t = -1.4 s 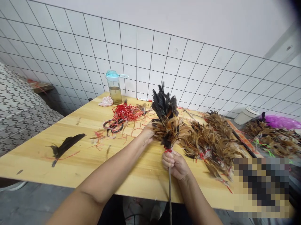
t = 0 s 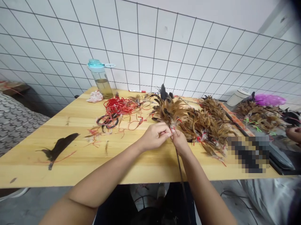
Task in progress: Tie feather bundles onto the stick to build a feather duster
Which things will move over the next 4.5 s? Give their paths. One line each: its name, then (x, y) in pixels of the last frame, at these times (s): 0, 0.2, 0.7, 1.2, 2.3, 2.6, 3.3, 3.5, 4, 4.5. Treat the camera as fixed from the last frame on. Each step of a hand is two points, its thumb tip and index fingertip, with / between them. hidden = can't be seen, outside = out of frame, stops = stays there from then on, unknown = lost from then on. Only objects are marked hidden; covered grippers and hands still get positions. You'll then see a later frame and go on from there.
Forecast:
feather duster on a stick: (170, 117) (164, 117) (153, 119) (173, 116) (169, 119) (166, 118) (168, 120) (167, 120) (167, 119) (168, 117)
left hand: (171, 134)/(169, 139) (167, 130)/(167, 135) (173, 133)/(170, 137) (176, 131)/(181, 130) (167, 136)/(162, 139) (159, 132)/(155, 134) (165, 136)/(163, 139) (164, 136)/(163, 139) (161, 133)/(162, 136) (163, 131)/(163, 134)

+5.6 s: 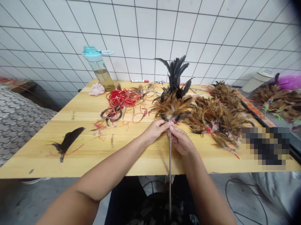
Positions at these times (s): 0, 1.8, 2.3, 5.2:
left hand: (172, 123)/(171, 127) (171, 125)/(171, 127) (172, 124)/(168, 127) (205, 135)/(204, 131)

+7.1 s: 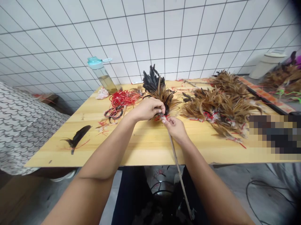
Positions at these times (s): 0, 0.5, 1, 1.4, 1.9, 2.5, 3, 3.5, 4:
feather duster on a stick: (162, 100) (162, 101) (161, 101) (160, 100) (159, 99) (158, 98) (161, 99) (165, 100) (170, 100)
left hand: (161, 110)/(163, 114) (160, 114)/(163, 115) (160, 111)/(162, 115) (159, 112)/(161, 117) (159, 112)/(161, 117) (159, 112)/(160, 118) (161, 114)/(164, 117) (144, 101)/(145, 102) (159, 115)/(161, 109)
right hand: (162, 120)/(167, 125) (161, 120)/(167, 123) (158, 123)/(166, 124) (157, 125)/(163, 125) (155, 125)/(163, 125) (155, 128)/(160, 125) (157, 123)/(160, 125) unknown

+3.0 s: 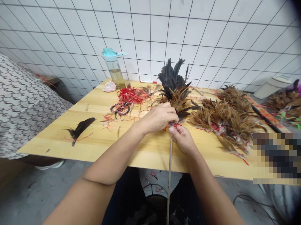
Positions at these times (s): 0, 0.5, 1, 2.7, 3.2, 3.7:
feather duster on a stick: (176, 105) (181, 106) (185, 107) hidden (171, 105) (172, 112)
left hand: (175, 119)/(176, 123) (160, 104)/(161, 105) (170, 120)/(172, 114) (173, 122)/(173, 125) (185, 115)/(195, 111) (177, 129)/(172, 131)

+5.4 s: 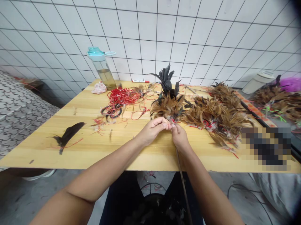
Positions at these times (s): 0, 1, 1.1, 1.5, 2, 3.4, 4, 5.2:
feather duster on a stick: (170, 111) (166, 112) (163, 112) (158, 115) (171, 106) (170, 111) stops
left hand: (169, 124)/(168, 129) (168, 127)/(167, 126) (172, 129)/(171, 128) (171, 128)/(173, 127) (168, 122)/(166, 123) (168, 124)/(168, 127) stops

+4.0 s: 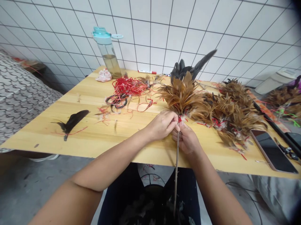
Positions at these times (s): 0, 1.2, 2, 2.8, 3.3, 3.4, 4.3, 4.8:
left hand: (176, 122)/(177, 124) (176, 121)/(176, 124) (174, 121)/(177, 119) (175, 120)/(176, 122) (174, 120)/(177, 117) (174, 120)/(177, 117) (175, 120)/(176, 120) (175, 117)/(175, 116)

